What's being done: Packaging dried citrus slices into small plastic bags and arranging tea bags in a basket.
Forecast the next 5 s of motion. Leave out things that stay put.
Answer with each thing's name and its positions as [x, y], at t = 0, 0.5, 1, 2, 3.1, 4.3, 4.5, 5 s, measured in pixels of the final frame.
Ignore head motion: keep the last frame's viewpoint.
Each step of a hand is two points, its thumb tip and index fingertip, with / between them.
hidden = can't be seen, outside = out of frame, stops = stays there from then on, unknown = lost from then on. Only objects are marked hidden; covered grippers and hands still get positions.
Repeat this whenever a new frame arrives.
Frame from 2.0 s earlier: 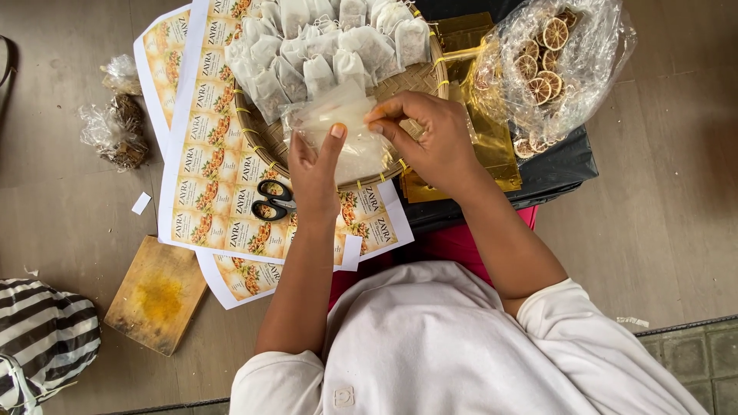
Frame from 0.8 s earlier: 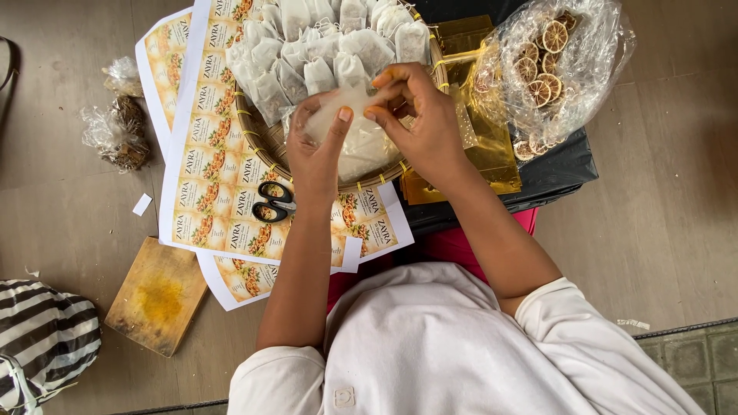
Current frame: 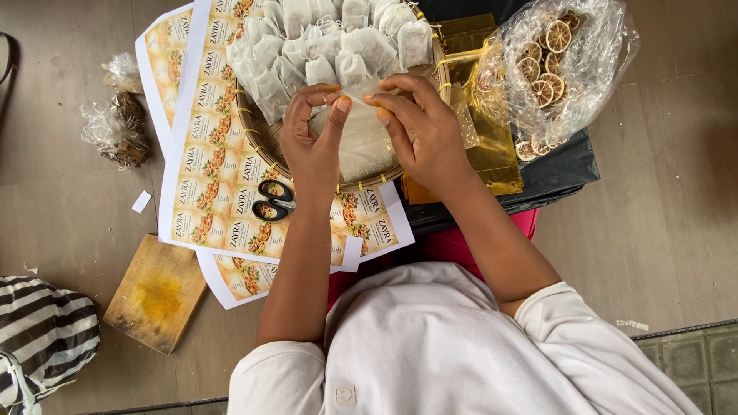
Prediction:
stack of small clear plastic bags: [360, 136] [359, 132] [354, 136] [361, 143] [362, 144] [465, 129] [468, 134] [467, 103]
small dotted plastic pouch: hidden hidden hidden [359, 118] [386, 86] [509, 71] [468, 78] [353, 112]
left hand: [345, 99]/[339, 104] [339, 98]/[336, 102] [330, 96]/[330, 100] [334, 111]/[350, 102] [321, 118]/[339, 108] [456, 89]/[458, 44] [414, 82]/[416, 59] [354, 121]/[349, 118]
right hand: [383, 111]/[369, 96] [366, 123]/[367, 108] [366, 132]/[364, 128] [383, 118]/[386, 122] [422, 75]/[426, 74] [549, 41]/[554, 20] [496, 57]/[505, 38] [417, 157]/[420, 125]

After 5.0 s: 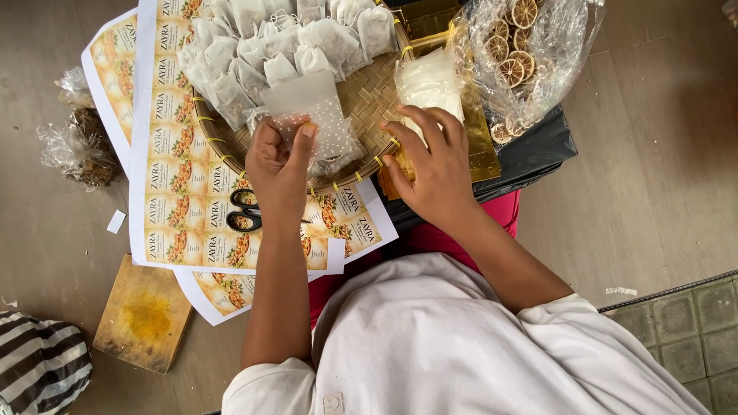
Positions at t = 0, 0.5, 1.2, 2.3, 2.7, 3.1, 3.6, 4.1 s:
stack of small clear plastic bags: [430, 95] [438, 92] [447, 100] stops
small dotted plastic pouch: [311, 115] [322, 131] [327, 133] [331, 124] [281, 96] [304, 100] [306, 101] [315, 117]
white tea bag: [377, 31] [377, 31] [377, 31] [377, 31] [377, 31] [367, 43] [369, 26] [337, 77]
left hand: [314, 125]/[308, 122] [316, 129]/[321, 132] [331, 142]/[321, 153] [324, 141]/[319, 145] [279, 120]/[275, 120] [302, 122]/[297, 118] [301, 122]/[301, 118] [316, 123]/[307, 126]
right hand: [385, 155]/[384, 122] [408, 129]/[415, 88] [339, 149]/[348, 136] [339, 143]/[339, 131] [380, 31]/outside [374, 44]/[374, 31] [384, 15]/[392, 12] [344, 76]/[361, 60]

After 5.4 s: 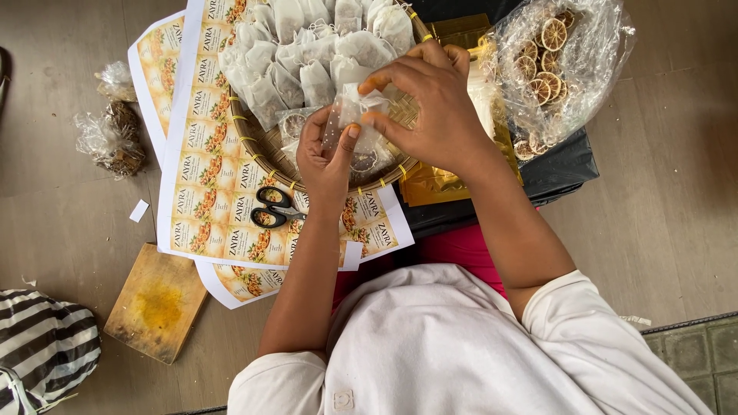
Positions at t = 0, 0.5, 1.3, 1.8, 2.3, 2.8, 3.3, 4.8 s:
white tea bag: [360, 110] [360, 119] [360, 133] [362, 141] [361, 145] [356, 139] [371, 135] [372, 144]
dried citrus slice: [539, 91] [539, 91] [539, 91] [539, 91] [539, 91] [539, 91] [539, 91] [551, 55]
left hand: [355, 127]/[340, 108] [358, 130]/[341, 109] [354, 126]/[356, 115] [352, 118]/[357, 117] [347, 122]/[351, 117] [358, 132]/[355, 126] [360, 129]/[355, 127] [362, 141]/[358, 141]
right hand: [360, 118]/[365, 95] [369, 91]/[369, 82] [366, 128]/[375, 129] [367, 138]/[372, 131] [356, 141]/[368, 127] [355, 133]/[361, 118] [396, 113]/[397, 98] [559, 49]/[565, 32]

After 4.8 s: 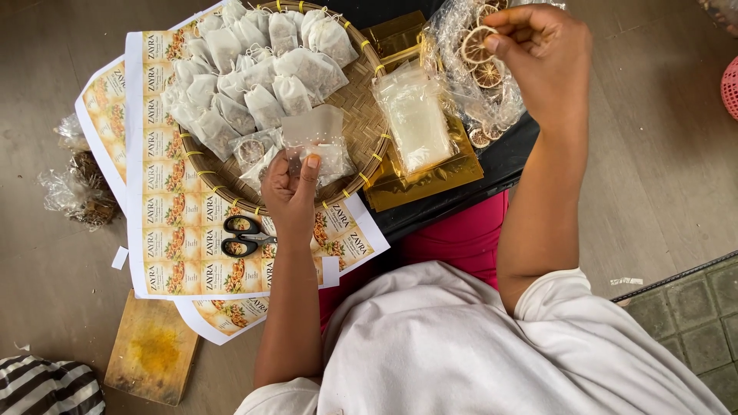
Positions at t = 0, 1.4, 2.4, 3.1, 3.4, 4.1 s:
small dotted plastic pouch: [315, 141] [310, 140] [314, 141] [292, 130] [299, 129] [309, 136]
white tea bag: [322, 160] [319, 159] [321, 161] [292, 150] [298, 153] [317, 169]
dried citrus slice: [479, 45] [313, 143] [314, 143] [295, 135] [302, 136] [311, 156]
left hand: [313, 158]/[311, 158] [310, 157]/[308, 144] [300, 158]/[292, 130] [299, 157]/[264, 127] [304, 159]/[277, 131] [303, 160]/[286, 126]
right hand: [484, 39]/[486, 21] [314, 137]/[309, 128] [318, 128]/[314, 124] [297, 146]/[296, 100] [305, 140]/[307, 117] [308, 137]/[312, 126]

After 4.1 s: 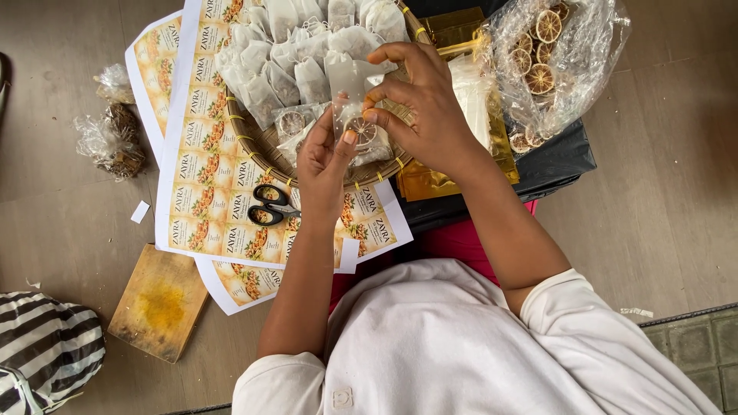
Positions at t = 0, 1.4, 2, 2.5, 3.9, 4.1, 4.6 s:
small dotted plastic pouch: [361, 113] [354, 125] [348, 124] [345, 121] [350, 117] stops
dried citrus slice: [360, 133] [352, 143] [348, 143] [344, 139] [353, 133] [348, 131] [347, 129]
left hand: [351, 136]/[337, 101] [336, 128]/[344, 124] [329, 130]/[338, 122] [325, 126]/[333, 121] [331, 116]/[337, 103] [327, 115]/[335, 112] [319, 120]/[326, 106]
right hand: [363, 112]/[367, 103] [356, 141]/[362, 128] [354, 135]/[368, 116] [348, 137]/[357, 119] [358, 104]/[368, 105] [360, 104]/[366, 101] [366, 105]/[373, 102]

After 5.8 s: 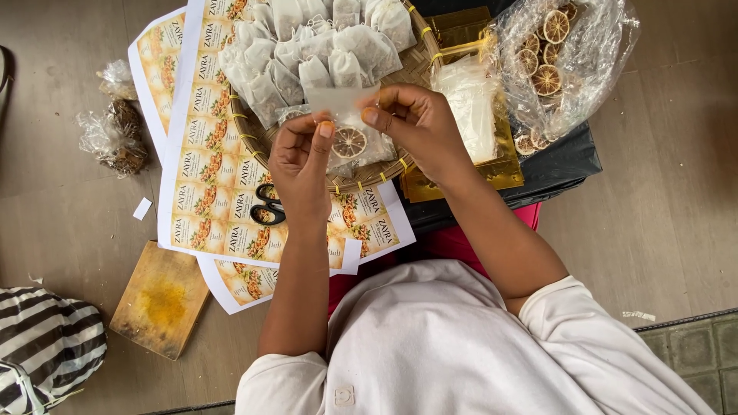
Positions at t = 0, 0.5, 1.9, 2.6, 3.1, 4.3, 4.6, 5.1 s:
small dotted plastic pouch: [346, 129] [354, 143] [357, 150] [348, 136] [347, 130] [344, 123] [348, 90] [332, 114]
white tea bag: [355, 153] [361, 158] [364, 158] [354, 144] [352, 138] [348, 131] [343, 126] [335, 116]
dried citrus slice: [348, 143] [354, 149] [353, 154] [345, 139] [347, 134] [347, 126] hidden hidden
left hand: [328, 127]/[323, 119] [330, 134]/[324, 117] [331, 148]/[326, 135] [324, 133]/[315, 142] [323, 128]/[319, 145] [321, 118]/[318, 127] [343, 129]/[339, 103] [324, 124]/[325, 110]
right hand: [362, 113]/[364, 109] [374, 125]/[372, 111] [376, 123]/[376, 141] [384, 123]/[358, 77] [367, 117]/[371, 120] [362, 106]/[374, 106] [362, 101]/[375, 100] [359, 110]/[361, 80]

